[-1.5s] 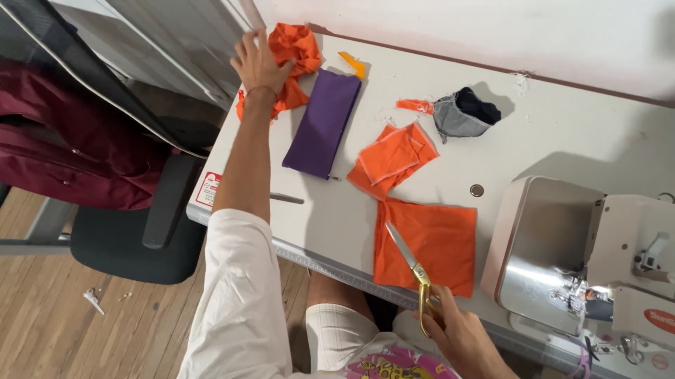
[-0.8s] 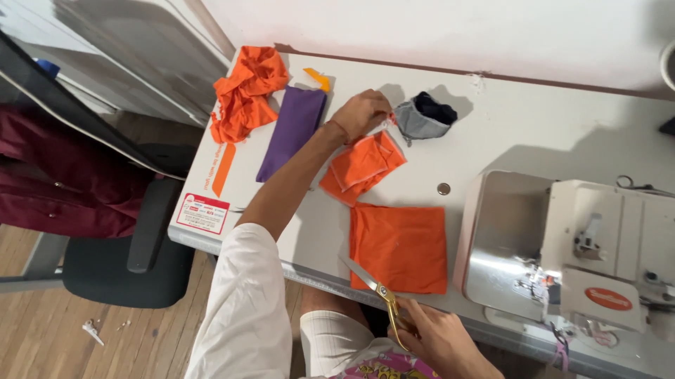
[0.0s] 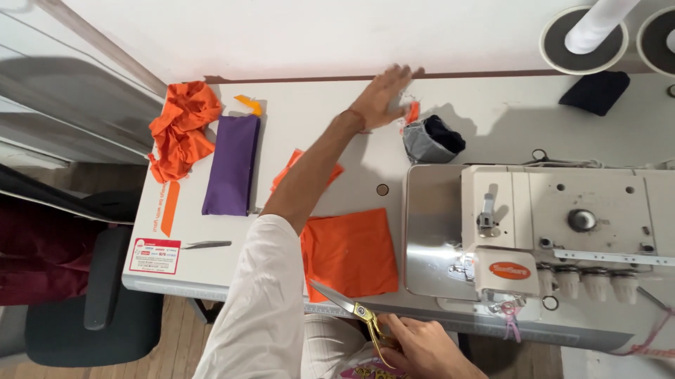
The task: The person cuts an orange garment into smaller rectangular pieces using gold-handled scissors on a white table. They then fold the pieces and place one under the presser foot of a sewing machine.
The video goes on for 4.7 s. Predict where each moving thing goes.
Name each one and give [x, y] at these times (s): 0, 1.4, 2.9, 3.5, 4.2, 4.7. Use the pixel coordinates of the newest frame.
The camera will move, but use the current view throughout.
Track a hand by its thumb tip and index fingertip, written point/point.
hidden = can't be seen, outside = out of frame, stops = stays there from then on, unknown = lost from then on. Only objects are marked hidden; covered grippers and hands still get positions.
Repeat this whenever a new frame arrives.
gold-handled scissors: [361, 312] [373, 322] [384, 324] [377, 323] [320, 269] [325, 276]
grey fabric pouch with dark lining: [433, 140] [531, 109] [587, 133] stops
small orange fabric scrap: [411, 113] hidden [405, 123] hidden hidden [367, 126]
left hand: [409, 109]/[416, 69] [520, 84]/[511, 92] [405, 142]/[413, 130] [369, 102]/[376, 102] unknown
right hand: [384, 351]/[381, 324] [398, 361]/[398, 340] [406, 363]/[407, 341] [402, 363]/[400, 342] [339, 305]/[343, 289] [340, 310]/[347, 299]

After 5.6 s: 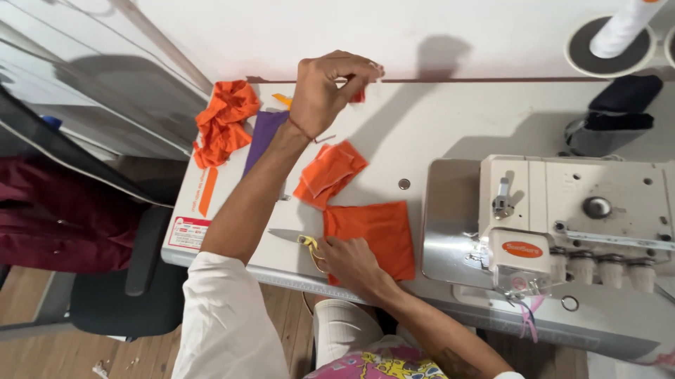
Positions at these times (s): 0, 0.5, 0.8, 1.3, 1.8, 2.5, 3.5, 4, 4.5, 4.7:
gold-handled scissors: [306, 240] [294, 238] [294, 238] [294, 238] [294, 238] [294, 238] [294, 238] [294, 238] [288, 238] [277, 238]
small orange fabric scrap: [359, 94] [384, 178] [436, 256] outside outside outside outside outside hidden hidden
left hand: [373, 76]/[380, 76] [388, 189]/[394, 195] [437, 302]/[443, 300] outside outside outside [379, 300]/[375, 293] [383, 291]/[383, 271] [319, 267]/[321, 251] [312, 265]/[311, 254]
right hand: [319, 259]/[327, 252] [349, 222]/[329, 229] [471, 266]/[405, 246] [525, 378]/[506, 346] outside outside outside [403, 347]/[397, 330] [365, 298]/[367, 281] [344, 293]/[345, 273]

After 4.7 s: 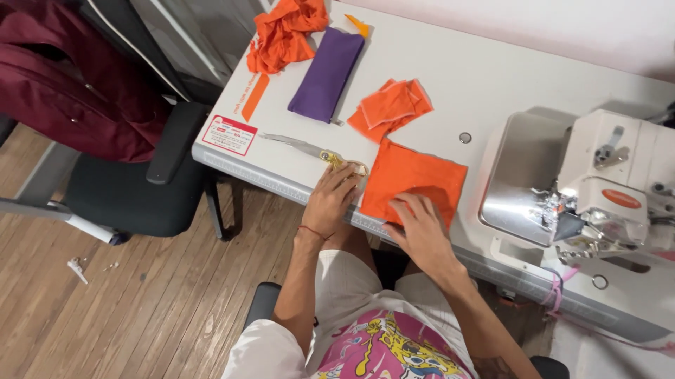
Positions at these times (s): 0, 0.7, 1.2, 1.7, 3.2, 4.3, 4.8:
gold-handled scissors: [329, 157] [272, 138] [255, 110] [252, 105] stops
large rectangular orange fabric: [415, 185] [382, 183] [359, 163] [387, 156] [383, 163] stops
purple zipper pouch: [327, 75] [327, 75] [327, 75] [330, 73] [331, 64] [317, 81] [320, 87]
metal tweezers: [281, 138] [287, 135] [291, 116] hidden [289, 109] [308, 80] hidden
left hand: [361, 190]/[362, 179] [299, 161]/[300, 153] [280, 135]/[282, 128] [308, 124]/[305, 111] [332, 135]/[328, 122] [312, 124]/[311, 117] [315, 124]/[315, 119]
right hand: [385, 225]/[392, 205] [347, 216]/[347, 202] [327, 192]/[327, 185] [343, 176]/[351, 163] [292, 83]/[289, 77] [318, 73]/[306, 75] [323, 87]/[312, 89]

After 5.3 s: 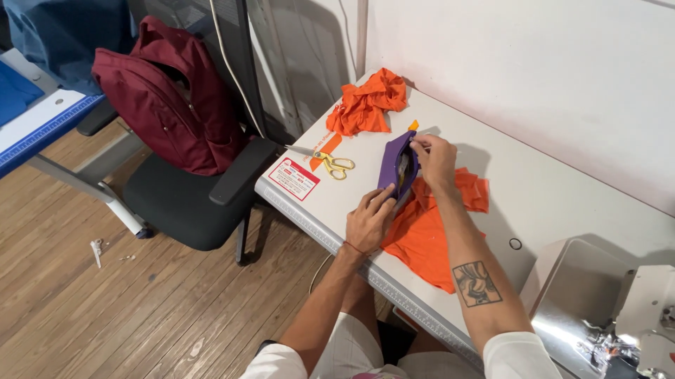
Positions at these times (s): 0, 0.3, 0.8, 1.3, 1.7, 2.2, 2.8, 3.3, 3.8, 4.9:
large rectangular orange fabric: [421, 238] [421, 238] [421, 238] [421, 238] [421, 238] [435, 245] [431, 265] [433, 255] [402, 245] [425, 236]
purple zipper pouch: [399, 168] [394, 184] [391, 196] [392, 166] [407, 138] stops
stack of small orange fabric pieces: [469, 191] [469, 191] [469, 191] [469, 191] [469, 191] [485, 164] [475, 150] stops
left hand: [397, 207]/[394, 199] [403, 139]/[388, 147] [418, 151]/[405, 152] [419, 115]/[408, 121] [457, 172]/[458, 163] [458, 160]/[471, 161] [407, 212]/[409, 201] [387, 237]/[384, 227] [329, 198]/[324, 184] [325, 182]/[332, 170]
right hand: [411, 143]/[413, 137] [416, 139]/[414, 140] [407, 148]/[407, 149] [400, 191]/[397, 195] [414, 177]/[412, 172] [400, 255]/[406, 241] [405, 266]/[421, 264] [387, 244]/[398, 242] [473, 230]/[472, 225] [427, 246]/[437, 230]

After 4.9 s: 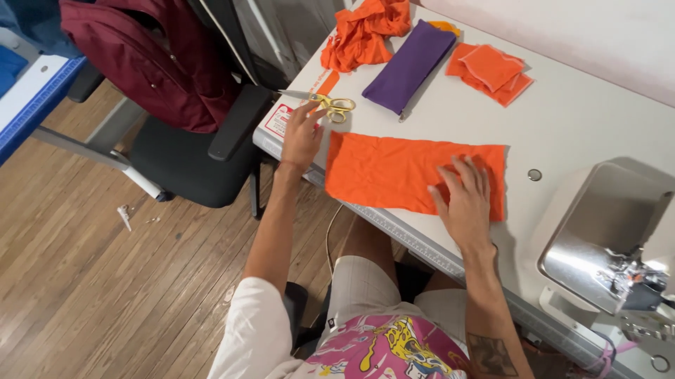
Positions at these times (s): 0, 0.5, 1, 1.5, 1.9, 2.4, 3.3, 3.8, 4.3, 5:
gold-handled scissors: [322, 101] [322, 101] [322, 101] [322, 101] [322, 101] [318, 104] [439, 115] [421, 255] [402, 239] [400, 223]
large rectangular orange fabric: [416, 175] [416, 175] [416, 175] [428, 168] [425, 163] [434, 166] stops
left hand: [322, 127]/[327, 112] [337, 126]/[334, 125] [363, 136]/[360, 124] [362, 147]/[357, 145] [358, 135]/[353, 127] [365, 151]/[362, 151] [353, 150]/[356, 128] [403, 206]/[398, 199] [400, 203]/[396, 198] [398, 198]/[397, 196]
right hand: [433, 185]/[443, 167] [434, 197]/[458, 165] [428, 159]/[436, 141] [410, 147]/[412, 144] [382, 120]/[377, 111] [333, 120]/[331, 107] [418, 141]/[416, 131] [430, 262]/[413, 286] [408, 245]/[397, 269] [394, 233]/[401, 261]

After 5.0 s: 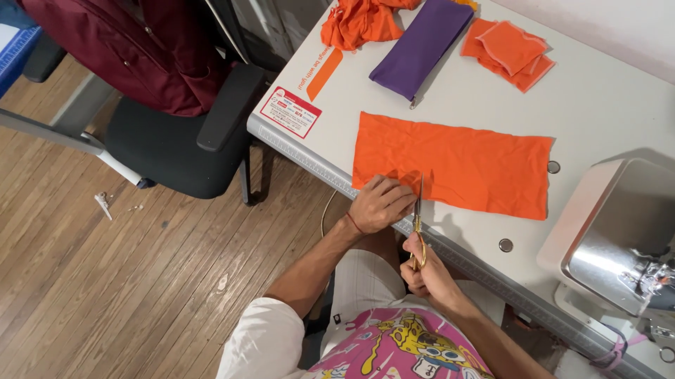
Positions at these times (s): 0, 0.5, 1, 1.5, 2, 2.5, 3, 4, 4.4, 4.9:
gold-handled scissors: [418, 225] [417, 216] [418, 206] [419, 196] [420, 193] [419, 186] [418, 175] [419, 148] [420, 143] [466, 219]
left hand: [414, 197]/[413, 195] [413, 200]/[412, 197] [411, 199]/[410, 198] [412, 203]/[409, 198] [419, 218]/[417, 191] [419, 221]/[409, 203] [416, 224]/[410, 203] [420, 222]/[410, 203] [420, 223]/[410, 205] [392, 186]/[389, 146]
right hand: [411, 234]/[417, 263] [416, 225]/[399, 245] [412, 214]/[409, 240] [412, 200]/[405, 225] [417, 193]/[410, 222] [410, 188]/[414, 218] [411, 178]/[413, 206] [410, 154]/[411, 177] [411, 146]/[411, 169] [464, 234]/[458, 258]

